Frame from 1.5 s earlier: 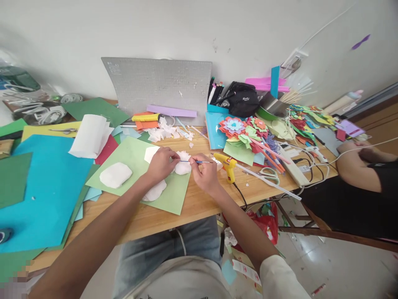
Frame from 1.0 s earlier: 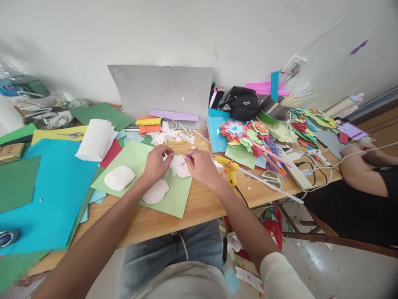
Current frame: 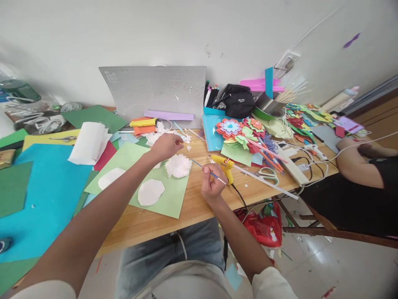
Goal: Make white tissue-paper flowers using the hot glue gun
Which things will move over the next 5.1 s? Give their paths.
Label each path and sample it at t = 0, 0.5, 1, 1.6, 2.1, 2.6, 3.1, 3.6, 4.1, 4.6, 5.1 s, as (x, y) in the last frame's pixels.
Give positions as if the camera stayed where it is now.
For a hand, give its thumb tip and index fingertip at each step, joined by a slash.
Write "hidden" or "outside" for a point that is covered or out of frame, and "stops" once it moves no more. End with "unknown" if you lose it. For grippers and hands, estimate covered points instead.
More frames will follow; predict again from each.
thin blue craft tool: (210, 172) (213, 173) (200, 171) (197, 172) (205, 169) (201, 171) (196, 172) (196, 173) (202, 170) stops
left hand: (183, 147)/(182, 145) (186, 145)/(190, 146) (178, 142)/(177, 141) (173, 168)/(170, 167) (176, 174)/(176, 167) (176, 171)/(179, 170) (180, 178)/(179, 176) (179, 179)/(176, 174) (180, 170)/(178, 168) (184, 167)/(184, 165) (179, 161)/(181, 159)
right hand: (207, 170)/(203, 172) (209, 170)/(205, 171) (196, 170)/(192, 173) (192, 170)/(188, 172) (200, 167)/(196, 170) (197, 169)/(193, 171) (193, 171)/(189, 173) (192, 172)/(189, 173) (197, 168)/(193, 170) stops

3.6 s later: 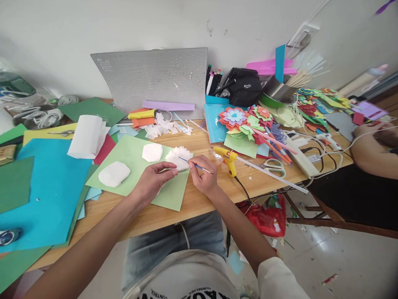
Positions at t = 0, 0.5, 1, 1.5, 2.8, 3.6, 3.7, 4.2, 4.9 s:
thin blue craft tool: (196, 165) (202, 163) (202, 161) (202, 160) (193, 158) (178, 140) (178, 140) (189, 143) (201, 151)
left hand: (178, 172)/(175, 167) (180, 163)/(177, 161) (184, 159)/(184, 158) (179, 154)/(180, 152) (165, 156)/(169, 152) (175, 168)/(171, 149) stops
right hand: (192, 165)/(188, 166) (197, 160)/(193, 163) (197, 159)/(192, 161) (199, 159)/(193, 161) (190, 157)/(188, 161) (174, 143)/(177, 147) (173, 143)/(177, 148) (184, 143)/(182, 150) (192, 148)/(190, 156)

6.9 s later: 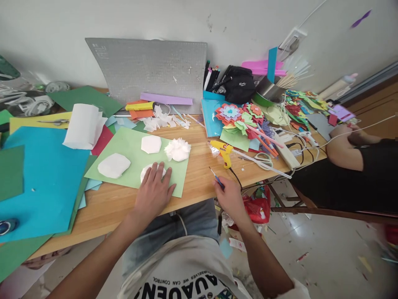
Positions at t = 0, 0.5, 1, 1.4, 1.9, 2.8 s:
thin blue craft tool: (218, 179) (240, 239) (213, 195) (195, 167) (213, 183) (218, 190)
left hand: (173, 184)/(171, 169) (194, 194)/(203, 190) (219, 235)/(218, 237) (190, 197)/(192, 194) (212, 222)/(213, 222) (200, 195)/(205, 189)
right hand: (215, 182)/(215, 189) (231, 239)/(238, 250) unknown

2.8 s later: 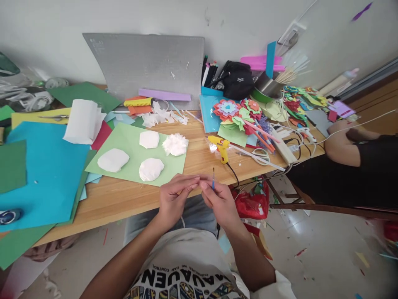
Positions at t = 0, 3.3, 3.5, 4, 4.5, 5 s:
small white tissue petal: hidden (163, 130) (160, 137) (171, 138) (171, 140) (168, 141)
left hand: (196, 187)/(200, 182) (103, 166)/(106, 158) (156, 138)/(158, 132) (172, 137)/(173, 137) (173, 141)/(172, 142) (167, 141)/(167, 141)
right hand: (203, 186)/(192, 187) (161, 129)/(163, 128) (163, 138)/(164, 136) (173, 137)/(173, 136) (173, 137)/(172, 138) (172, 140)/(172, 138)

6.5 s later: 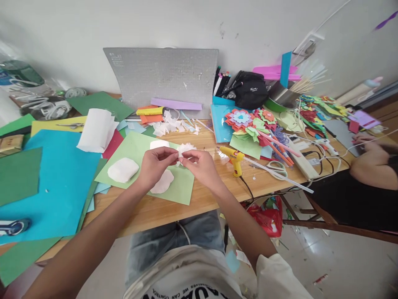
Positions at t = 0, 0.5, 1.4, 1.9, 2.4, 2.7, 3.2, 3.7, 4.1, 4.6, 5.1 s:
yellow hot glue gun: (235, 157) (235, 157) (234, 158) (235, 159) (200, 167) (197, 166) stops
right hand: (180, 158)/(179, 158) (180, 159)/(177, 163) (235, 164)/(240, 161) (231, 165)/(230, 163) (199, 172)/(198, 171) (198, 172)/(197, 167) (199, 170)/(200, 168) stops

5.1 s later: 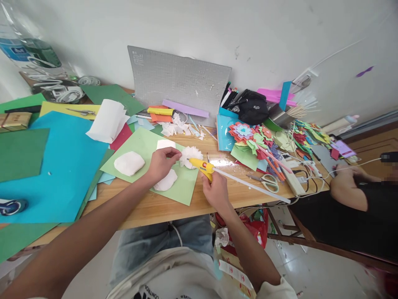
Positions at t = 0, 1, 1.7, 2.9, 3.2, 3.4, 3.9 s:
thin blue craft tool: (211, 172) (211, 172) (211, 172) (211, 159) (207, 159) stops
yellow hot glue gun: (204, 167) (236, 162) stops
right hand: (204, 174)/(203, 172) (231, 167)/(233, 168) (215, 178)/(217, 175) (206, 160)/(204, 161) (204, 160)/(201, 160) stops

